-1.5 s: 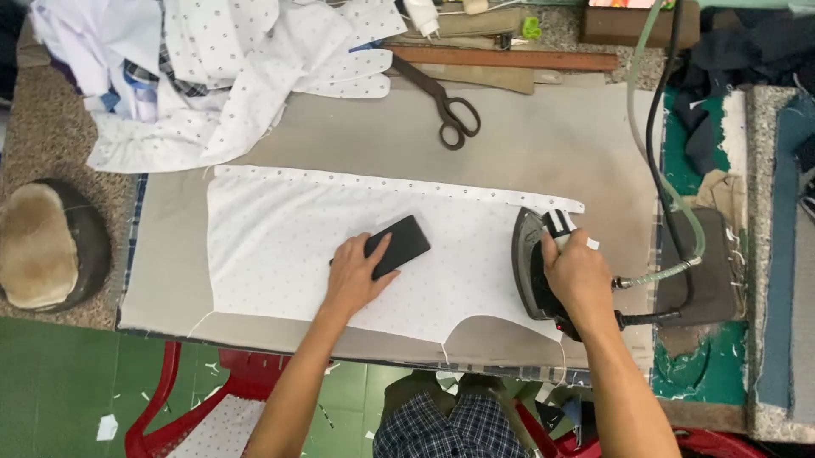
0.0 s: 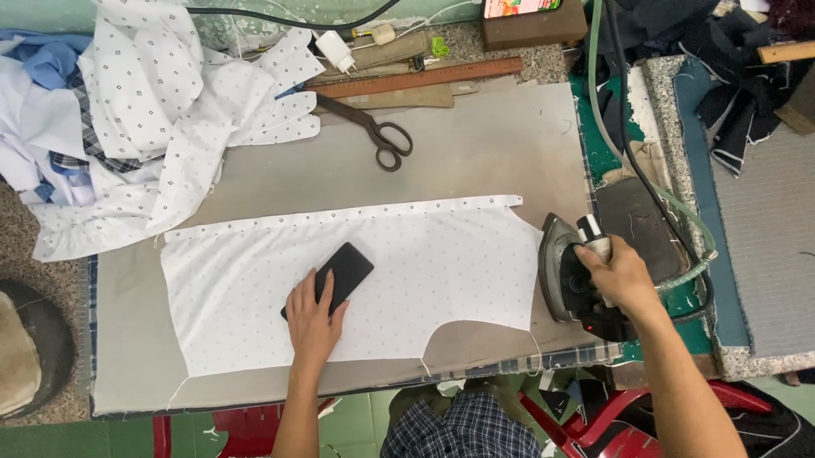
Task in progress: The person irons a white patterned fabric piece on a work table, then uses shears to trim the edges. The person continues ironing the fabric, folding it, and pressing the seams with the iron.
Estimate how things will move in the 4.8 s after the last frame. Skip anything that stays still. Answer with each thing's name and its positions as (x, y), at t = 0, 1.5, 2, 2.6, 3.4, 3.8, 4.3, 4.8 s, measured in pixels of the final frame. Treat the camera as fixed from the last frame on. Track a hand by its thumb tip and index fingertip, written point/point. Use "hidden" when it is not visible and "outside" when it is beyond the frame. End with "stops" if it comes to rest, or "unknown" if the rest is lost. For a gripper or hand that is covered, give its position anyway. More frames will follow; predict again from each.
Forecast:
steam iron: (579, 275) (585, 260) (590, 260) (462, 241) (244, 378) (250, 372) (205, 390) (286, 385)
black rectangular pressing block: (334, 280) (318, 289) (417, 305) (433, 322) stops
white patterned shirt panel: (357, 282) (353, 289) (351, 288) (325, 282) stops
left hand: (345, 301)/(332, 272) (335, 308)/(314, 283) (439, 333)/(401, 306) (350, 317)/(338, 290) (194, 403)/(175, 384) (196, 397)/(177, 381) (184, 407)/(154, 402) (313, 425)/(311, 419)
right hand: (573, 251)/(600, 245) (597, 295)/(624, 255) (600, 287)/(629, 223) (447, 254)/(456, 231) (230, 381)/(232, 345) (243, 378)/(246, 343) (192, 391)/(200, 359) (264, 386)/(278, 358)

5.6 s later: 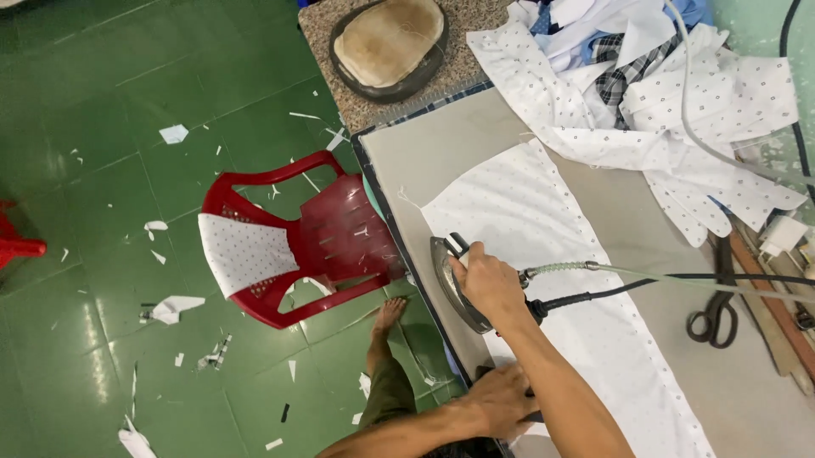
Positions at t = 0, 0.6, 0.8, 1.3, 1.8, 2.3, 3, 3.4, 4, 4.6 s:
steam iron: (463, 282) (470, 161) (480, 143) (496, 129) (506, 127) (558, 246) outside outside outside (471, 222)
black rectangular pressing block: (512, 392) (440, 234) (444, 220) (443, 223) (433, 213) (488, 178) (553, 275) (579, 409) (472, 188) (413, 137)
left hand: (528, 418)/(536, 403) (426, 231)/(455, 221) (432, 212)/(458, 207) (436, 222)/(463, 203) (428, 215)/(454, 199) (489, 195)/(511, 173) (551, 301)/(578, 277) (582, 436)/(614, 416) (479, 208)/(491, 179) (418, 152)/(419, 123)
right hand: (451, 260)/(476, 264) (449, 146)/(471, 152) (461, 130)/(484, 137) (476, 115)/(502, 123) (490, 98)/(510, 113) (562, 212)/(565, 234) outside outside (685, 452)/(702, 457) (444, 212)/(464, 213)

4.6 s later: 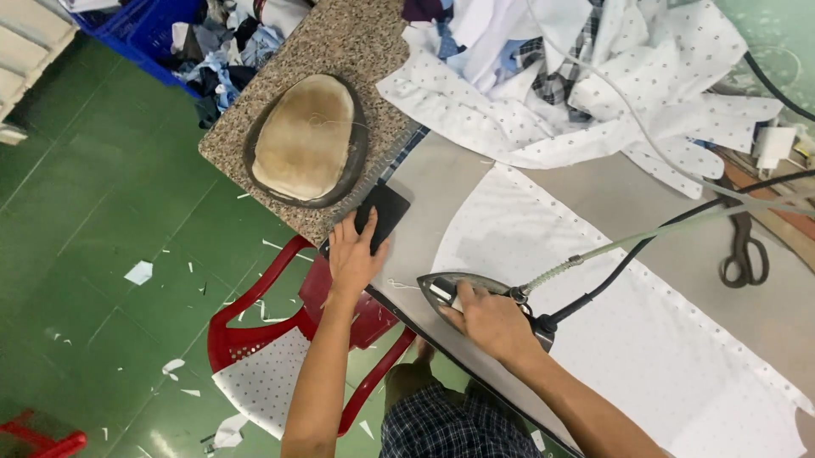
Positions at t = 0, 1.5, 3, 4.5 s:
steam iron: (478, 305) (622, 441) outside outside
black rectangular pressing block: (373, 219) (511, 352) (675, 388) (641, 365)
left hand: (387, 240)/(374, 211) (494, 368)/(537, 343) (675, 415)/(688, 381) (644, 390)/(654, 358)
right hand: (448, 311)/(465, 294) outside/(621, 448) outside outside

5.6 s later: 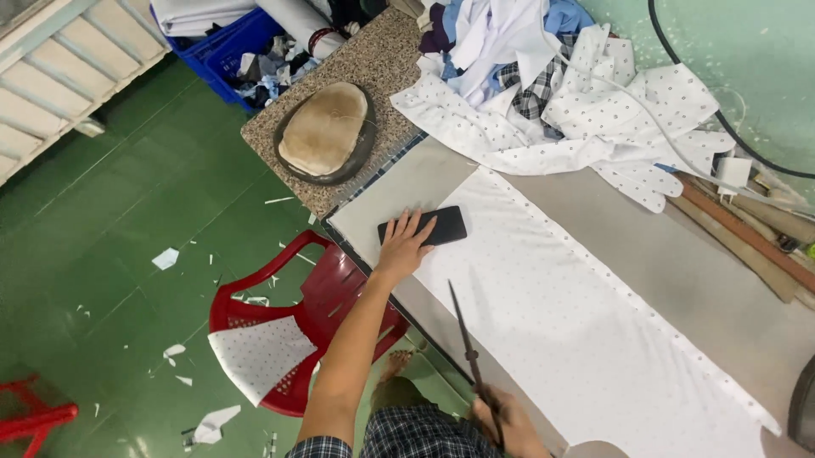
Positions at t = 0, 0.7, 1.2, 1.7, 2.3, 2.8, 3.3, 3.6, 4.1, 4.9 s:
black rectangular pressing block: (427, 228) (378, 208) (378, 207) (404, 216) (601, 368) (600, 371) (599, 373) (658, 288) (686, 248) (686, 248)
white patterned shirt panel: (573, 324) (573, 324) (573, 324) (573, 324) (573, 324) (573, 324) (573, 324) (573, 324) (568, 341) (541, 322)
large dark tailor's shears: (472, 356) (381, 336) (379, 335) outside outside (500, 420) outside outside outside outside
left hand: (431, 246)/(433, 218) (388, 262)/(387, 196) (388, 262)/(386, 197) (401, 240)/(409, 210) (574, 376)/(600, 368) (575, 381)/(603, 373) (571, 379)/(601, 374) (637, 304)/(660, 293) (562, 310)/(550, 271) (557, 389)/(571, 351)
right hand: (474, 398)/(466, 392) (375, 353)/(370, 365) (372, 356)/(366, 369) outside outside/(445, 441) (481, 408)/(464, 390) (467, 452)/(457, 440) outside outside outside

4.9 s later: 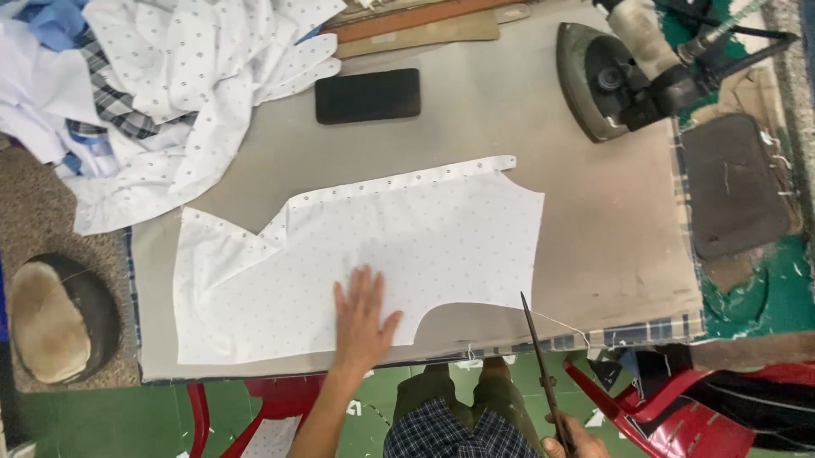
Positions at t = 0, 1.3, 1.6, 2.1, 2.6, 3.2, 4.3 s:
large dark tailor's shears: (545, 379) (522, 381) (519, 371) (519, 370) (522, 365) (522, 343) (529, 299)
left hand: (401, 310)/(379, 272) (518, 302)/(521, 300) (517, 303)/(520, 300) (517, 303)/(520, 300) (516, 305)/(520, 301) stops
right hand: (543, 428)/(546, 418) (513, 422)/(503, 416) (504, 410)/(499, 400) (502, 413)/(499, 405) (510, 403)/(508, 396) (505, 384)/(501, 386) (511, 335)/(506, 341)

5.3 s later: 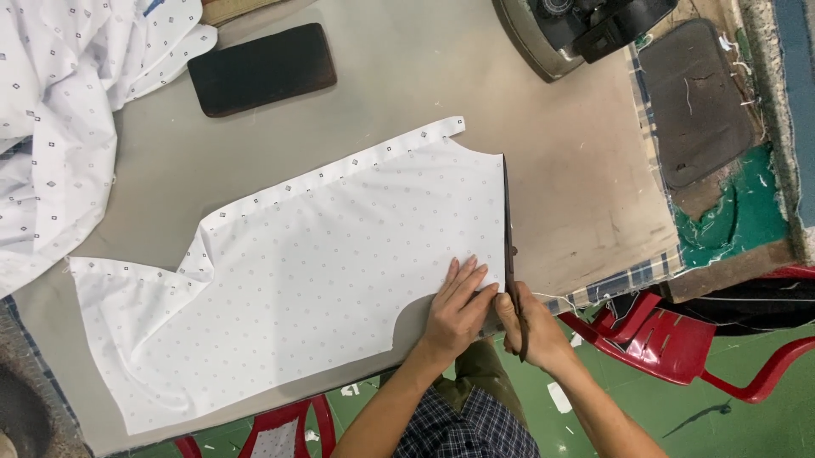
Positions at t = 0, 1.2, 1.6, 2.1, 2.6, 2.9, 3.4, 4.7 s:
white patterned shirt panel: (306, 272) (286, 285) (287, 284) (290, 283) (291, 283) (291, 281) (290, 279) (289, 269)
large dark tailor's shears: (511, 252) (620, 154) (613, 150) (604, 150) (597, 149) (596, 156) (595, 175) (557, 197)
left hand: (493, 292)/(498, 285) (481, 286)/(434, 276) (480, 281)/(435, 272) (480, 280)/(438, 270) (479, 279)/(438, 269) (478, 279)/(438, 268) (479, 279)/(438, 269) (481, 182)/(444, 157)
right hand: (498, 290)/(494, 310) (681, 176)/(661, 173) (668, 172)/(643, 165) (662, 168)/(652, 178) (657, 165)/(630, 164) (651, 175)/(633, 177) (640, 204)/(632, 206) (589, 238)/(592, 242)

